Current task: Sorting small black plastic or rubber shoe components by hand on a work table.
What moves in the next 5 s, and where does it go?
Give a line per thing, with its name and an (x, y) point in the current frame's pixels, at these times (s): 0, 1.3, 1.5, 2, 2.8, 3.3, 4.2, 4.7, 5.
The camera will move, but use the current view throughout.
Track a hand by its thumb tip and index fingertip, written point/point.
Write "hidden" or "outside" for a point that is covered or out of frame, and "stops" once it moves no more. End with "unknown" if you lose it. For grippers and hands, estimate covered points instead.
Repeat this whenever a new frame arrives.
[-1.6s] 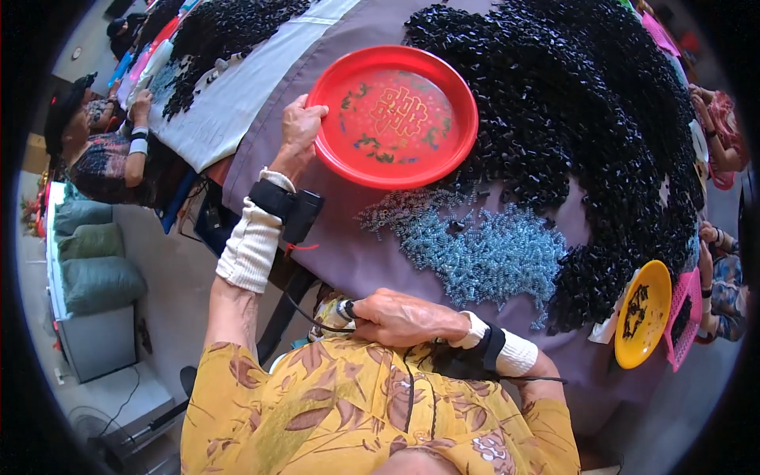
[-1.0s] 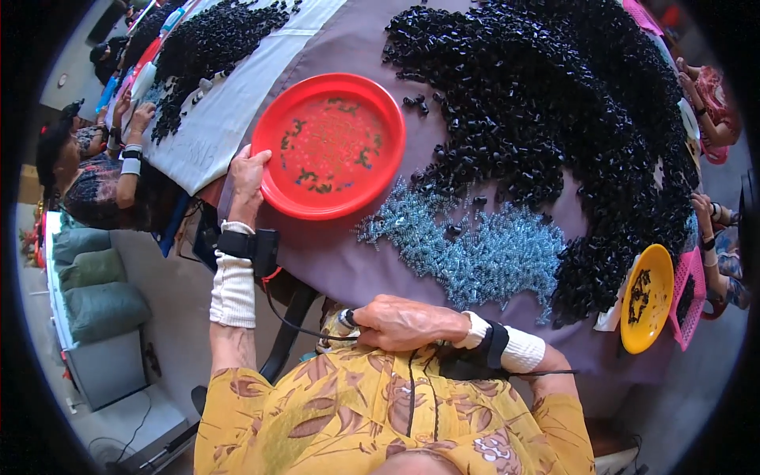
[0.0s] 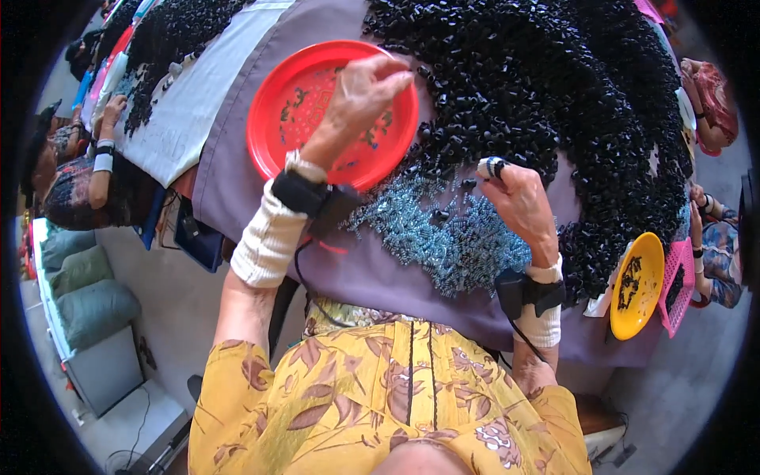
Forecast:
small black plastic piece: hidden hidden hidden hidden hidden hidden (418, 137) (449, 162) (448, 166)
left hand: (407, 79)/(405, 70) (453, 119)/(462, 114) (411, 86)/(422, 82) (345, 45)/(356, 39) (306, 44)/(316, 40) (360, 87)/(371, 80) (418, 146)/(426, 135) (446, 169)/(455, 155) (444, 173)/(454, 159)
right hand: (485, 185)/(492, 180) (466, 133)/(469, 119) (405, 265)/(417, 241) (390, 324)/(400, 313) (386, 322)/(400, 307) (451, 309)/(452, 299) (470, 185)/(482, 188) (460, 169)/(472, 167) (466, 171)/(485, 172)

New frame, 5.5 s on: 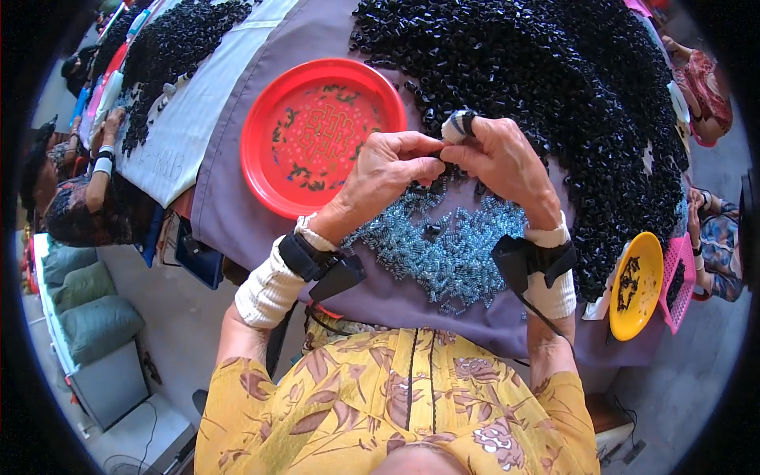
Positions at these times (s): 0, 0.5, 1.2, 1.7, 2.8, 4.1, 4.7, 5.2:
small black plastic piece: (437, 154) (436, 150) (458, 144) (436, 128) (437, 157) (450, 146) (448, 147) (456, 146)
left hand: (439, 168)/(445, 154) (434, 159)/(441, 144) (457, 148)/(459, 143) (438, 133)/(439, 124) (438, 161)/(441, 159) (447, 150)/(452, 145) (445, 150)/(451, 145) (454, 154)/(458, 145)
right hand: (444, 153)/(471, 153) (443, 153)/(449, 144) (488, 149)/(487, 144) (490, 151)/(492, 144) (479, 165)/(487, 167) (455, 165)/(469, 163) (456, 162)/(472, 163) (467, 151)/(473, 145)

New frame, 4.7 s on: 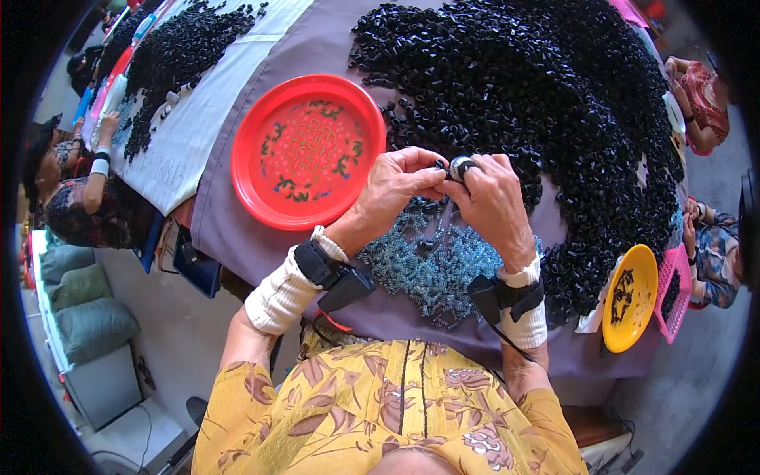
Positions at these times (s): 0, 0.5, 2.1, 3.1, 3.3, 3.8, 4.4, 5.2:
small black plastic piece: (441, 165) (447, 164) (441, 167) (440, 168) (447, 169) (445, 173) (449, 176) (319, 138)
left hand: (438, 168)/(443, 163) (445, 172)/(450, 163) (435, 176)/(444, 164) (434, 170)/(441, 162) (435, 167)/(442, 163) (430, 161)/(439, 181) (435, 161)/(443, 189) (336, 140)/(346, 155)
right hand: (448, 180)/(464, 180) (459, 169)/(464, 164) (451, 177)/(456, 169) (438, 182)/(454, 176) (436, 180)/(456, 173) (434, 183)/(458, 181) (435, 182)/(457, 185) (446, 184)/(457, 186)

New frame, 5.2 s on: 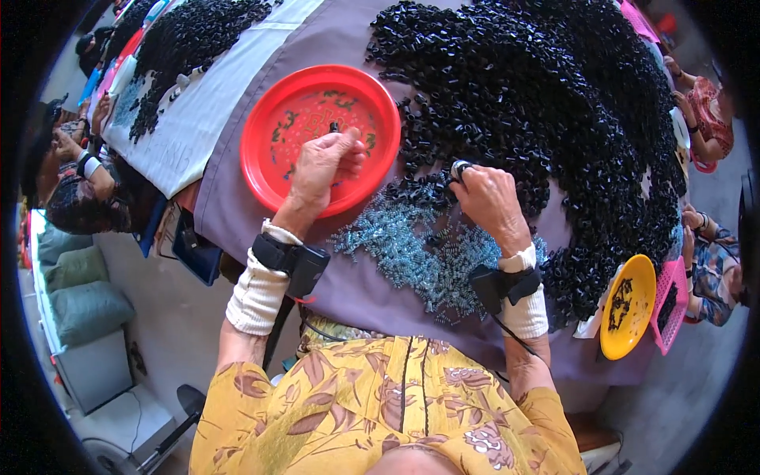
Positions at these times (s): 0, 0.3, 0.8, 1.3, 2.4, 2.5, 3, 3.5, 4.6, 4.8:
small black plastic piece: hidden hidden hidden (432, 161) (441, 168) (442, 169) (448, 165) (451, 165) (417, 141) (415, 141)
left hand: (351, 131)/(359, 147) (414, 144)/(418, 154) (435, 154)/(443, 160) (424, 159)/(433, 158) (440, 173)/(444, 167) (442, 175)/(446, 169) (449, 171)/(454, 161) (450, 169)/(457, 159) (414, 145)/(417, 137) (413, 145)/(416, 137)
right hand: (457, 182)/(467, 185) (460, 182)/(472, 182) (460, 183)/(475, 184) (466, 183)/(478, 187) (451, 169)/(461, 172) (453, 170)/(462, 171) (455, 159)/(454, 147) (452, 152)/(455, 137) (428, 176)/(440, 180) (423, 177)/(428, 182)

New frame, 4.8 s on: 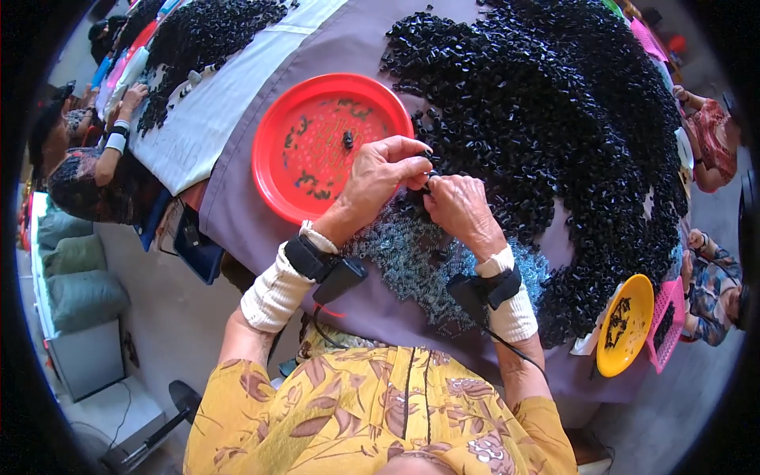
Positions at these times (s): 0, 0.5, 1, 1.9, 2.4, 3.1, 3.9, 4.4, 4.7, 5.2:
small black plastic piece: (426, 156) (430, 158) (445, 162) (475, 159) (472, 162) (470, 164) (460, 174) (457, 176) (454, 177) (447, 171)
left hand: (425, 160)/(427, 152) (425, 163)/(428, 155) (436, 168)/(440, 162) (460, 172)/(465, 162) (462, 176)/(466, 162) (457, 177)/(465, 167) (452, 180)/(461, 171) (450, 180)/(460, 171) (443, 180)/(454, 173) (437, 175)/(447, 167)
right hand: (432, 191)/(436, 196) (426, 193)/(431, 200) (453, 183)/(460, 188) (478, 183)/(478, 178) (474, 175)/(480, 172) (471, 178)/(478, 176) (473, 184)/(473, 180) (470, 188)/(469, 182) (466, 187)/(464, 181) (458, 178)/(458, 172)

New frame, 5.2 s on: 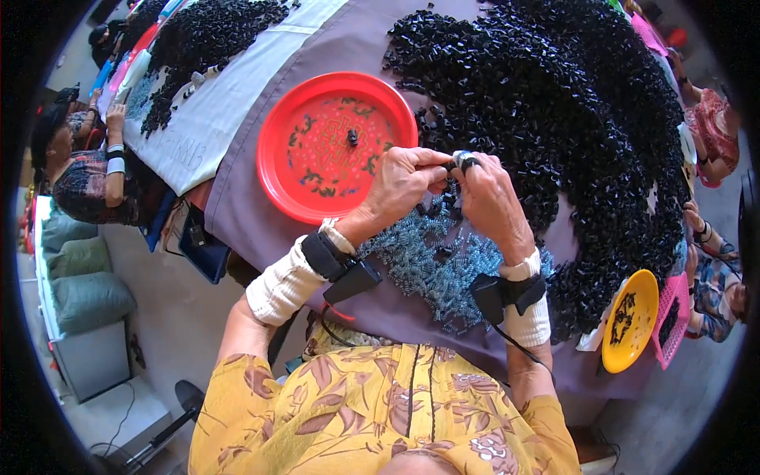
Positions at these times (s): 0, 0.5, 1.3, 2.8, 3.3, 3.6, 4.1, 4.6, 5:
small black plastic piece: (450, 166) (466, 168) (469, 177) (278, 179) stops
small black plastic piece: hidden hidden hidden hidden hidden (447, 161) (446, 168) (459, 180) (458, 168)
left hand: (441, 171)/(450, 163) (447, 155)/(457, 164) (447, 165)/(462, 182) (385, 136)/(396, 150) (455, 171)/(457, 177) (436, 155)/(444, 155) (435, 167)/(444, 163) (451, 179)/(456, 176) (452, 167)/(460, 164)
right hand: (461, 173)/(461, 168) (454, 173)/(469, 165) (453, 182)/(471, 183) (456, 198)/(466, 200) (466, 189)/(483, 189) (474, 181)/(486, 185) (472, 183)/(485, 189) (470, 186)/(488, 194) (467, 169)/(481, 173)

